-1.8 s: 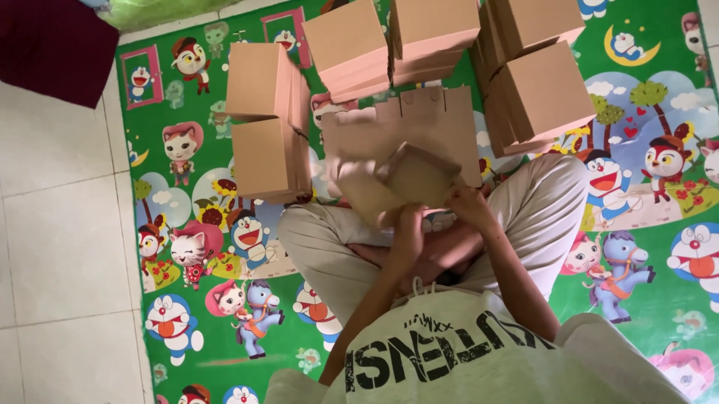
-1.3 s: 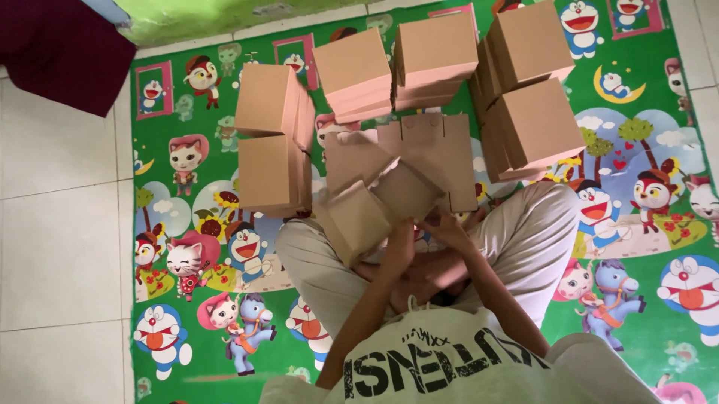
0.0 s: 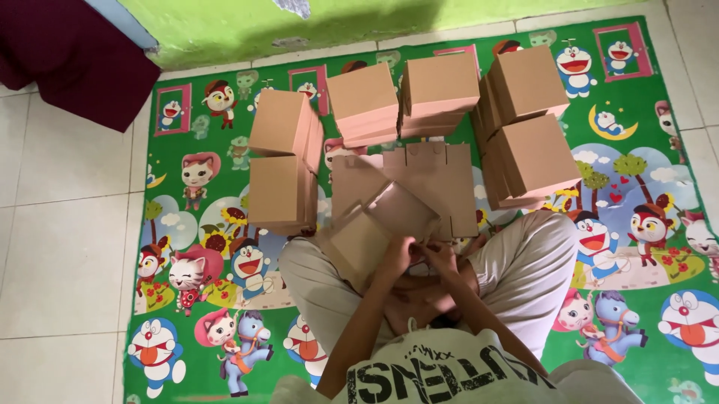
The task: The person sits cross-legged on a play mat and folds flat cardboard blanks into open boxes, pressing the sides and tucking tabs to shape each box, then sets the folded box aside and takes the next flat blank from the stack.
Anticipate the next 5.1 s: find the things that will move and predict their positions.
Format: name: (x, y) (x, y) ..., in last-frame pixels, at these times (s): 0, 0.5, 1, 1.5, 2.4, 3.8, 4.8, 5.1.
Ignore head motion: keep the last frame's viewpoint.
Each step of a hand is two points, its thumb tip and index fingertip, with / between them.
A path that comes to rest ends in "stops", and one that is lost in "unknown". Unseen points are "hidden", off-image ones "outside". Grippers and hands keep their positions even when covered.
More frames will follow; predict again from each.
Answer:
folded brown cardboard box: (376, 233) (380, 233) (380, 235) (375, 232) (389, 233) (385, 231) (404, 210) (411, 201)
left hand: (411, 247)/(415, 241) (408, 247)/(415, 238) (411, 253)/(415, 245) (413, 244)/(417, 242) (418, 258)/(412, 252) (422, 252)/(417, 254) (428, 243)/(426, 224) (426, 245)/(431, 220)
right hand: (416, 244)/(425, 245) (415, 251)/(418, 249) (416, 250)/(418, 248) (412, 247)/(413, 246) (419, 256)/(417, 253) (430, 251)/(428, 251) (431, 245)/(430, 247) (428, 234)/(427, 241)

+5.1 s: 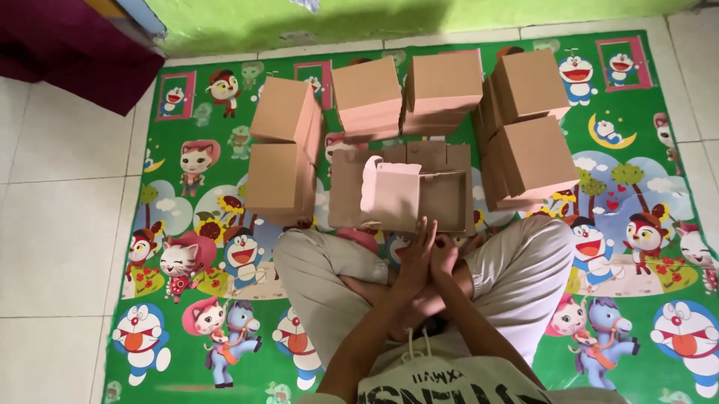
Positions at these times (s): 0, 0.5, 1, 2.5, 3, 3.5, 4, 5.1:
folded brown cardboard box: (415, 199) (407, 195) (407, 181) (394, 179) (393, 180) (396, 172) (392, 200) (411, 192)
left hand: (428, 245)/(436, 219) (404, 238)/(408, 214) (370, 228)/(367, 229) (388, 238)/(381, 232) (383, 235)/(385, 233) (391, 232)/(389, 229) (361, 203)/(366, 205) (402, 198)/(405, 205)
right hand: (429, 234)/(427, 241) (442, 221)/(429, 234) (393, 241)/(398, 248) (390, 242)/(392, 239) (389, 238)/(392, 235) (392, 228)/(398, 227) (418, 236)/(438, 204) (427, 202)/(431, 198)

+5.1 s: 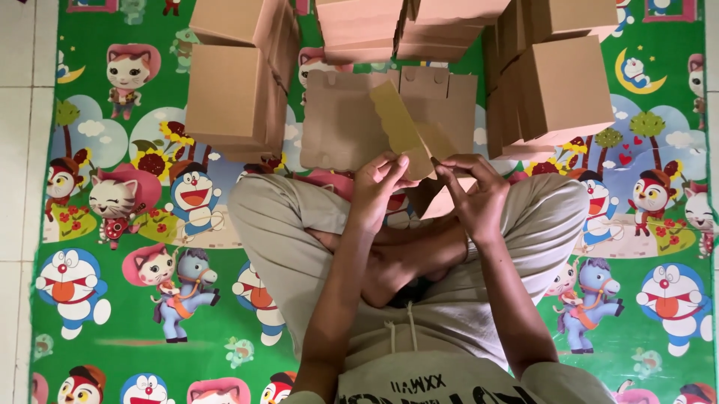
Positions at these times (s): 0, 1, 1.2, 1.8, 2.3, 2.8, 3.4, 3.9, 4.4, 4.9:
folded brown cardboard box: (418, 151) (398, 156) (388, 152) (389, 159) (381, 165) (389, 157) (381, 154) (377, 170) stops
left hand: (407, 159)/(408, 166) (409, 172)/(408, 166) (418, 184)/(418, 170) (417, 190)/(412, 180) (416, 189)/(407, 180) (419, 192)/(412, 183) (415, 195)/(410, 188) (415, 200)/(406, 191) (415, 202)/(410, 195) (425, 205)/(421, 183)
right hand: (437, 166)/(443, 163) (447, 166)/(444, 167) (437, 173)/(437, 164) (435, 178)/(431, 170) (424, 184)/(421, 179) (422, 188)/(436, 177) (418, 189)/(435, 173) (428, 193)/(432, 182) (421, 199)/(423, 192) (422, 196)/(435, 186)

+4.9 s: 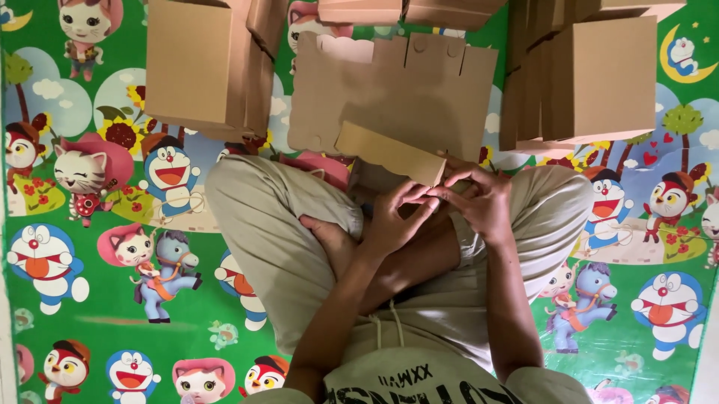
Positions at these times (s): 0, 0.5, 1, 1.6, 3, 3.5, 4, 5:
folded brown cardboard box: (391, 160) (402, 134) (406, 127) (404, 145) outside hidden hidden hidden
left hand: (436, 204)/(434, 179) (375, 154)/(380, 129) (364, 101)/(359, 77) (346, 168)/(357, 105) outside unknown
right hand: (433, 192)/(448, 182) (437, 140)/(473, 94) (463, 105)/(472, 63) (447, 168)/(434, 140) (434, 160)/(448, 119) (422, 165)/(442, 127) (416, 163)/(435, 126) (424, 151)/(438, 130)

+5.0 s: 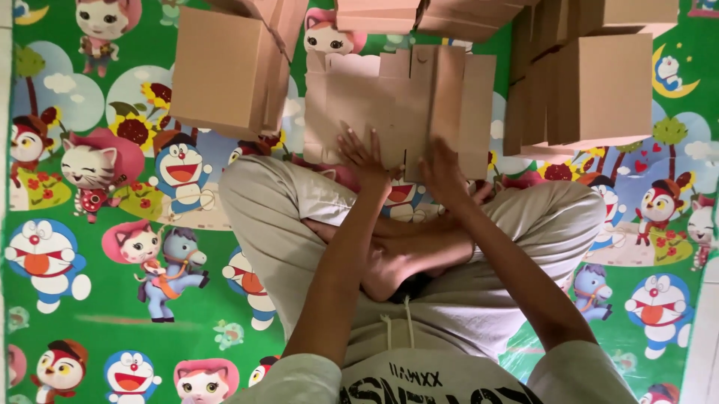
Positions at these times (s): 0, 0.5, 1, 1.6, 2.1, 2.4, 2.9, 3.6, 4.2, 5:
flat die-cut cardboard blank: (388, 112) (389, 119) (387, 118) (390, 115) (390, 116) (396, 115) (394, 120) (395, 112) (401, 107) (385, 102)
left hand: (402, 168)/(373, 132) (401, 169)/(373, 133) (401, 168)/(376, 132) (404, 167)/(377, 131) (406, 166)/(379, 131) (407, 166)/(380, 131) (410, 165)/(377, 133) (407, 166)/(381, 129) (401, 169)/(386, 127) (425, 171)/(425, 139)
right hand: (421, 159)/(435, 138) (437, 117)/(441, 78) (429, 135)/(445, 107) (446, 128)/(465, 109) (448, 135)/(461, 99) (439, 142)/(443, 131) (440, 134)/(445, 66) (444, 130)/(458, 113) (453, 141)/(458, 139) (444, 131)/(448, 127)

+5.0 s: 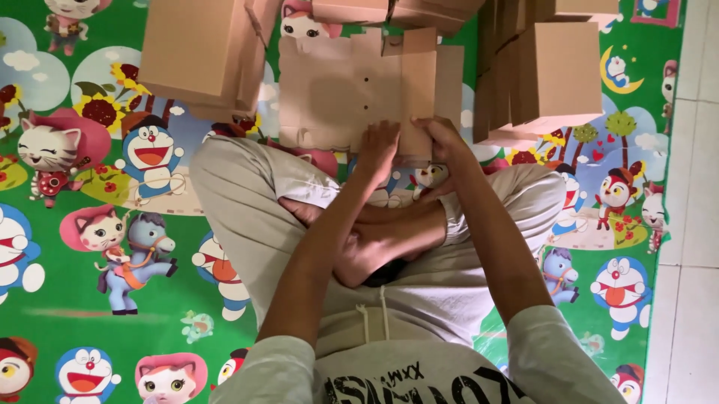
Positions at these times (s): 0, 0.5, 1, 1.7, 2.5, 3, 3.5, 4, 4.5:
flat die-cut cardboard blank: (359, 95) (345, 89) (347, 79) (350, 73) (351, 78) (342, 75) (359, 84) (371, 93) (372, 97)
left hand: (399, 158)/(398, 127) (370, 123)/(374, 127) (370, 100)/(360, 84) (355, 93)/(343, 65) (355, 99)/(341, 67) (325, 109)/(296, 80) (333, 100)/(329, 81) (323, 103)/(304, 79) (313, 88)/(304, 75)
right hand: (415, 119)/(419, 118) (377, 119)/(390, 85) (358, 133)/(368, 97) (379, 127)/(371, 104) (375, 106)/(353, 85) (371, 123)/(341, 99) (412, 107)/(400, 100) (419, 116)/(433, 118) (414, 120)/(426, 120)

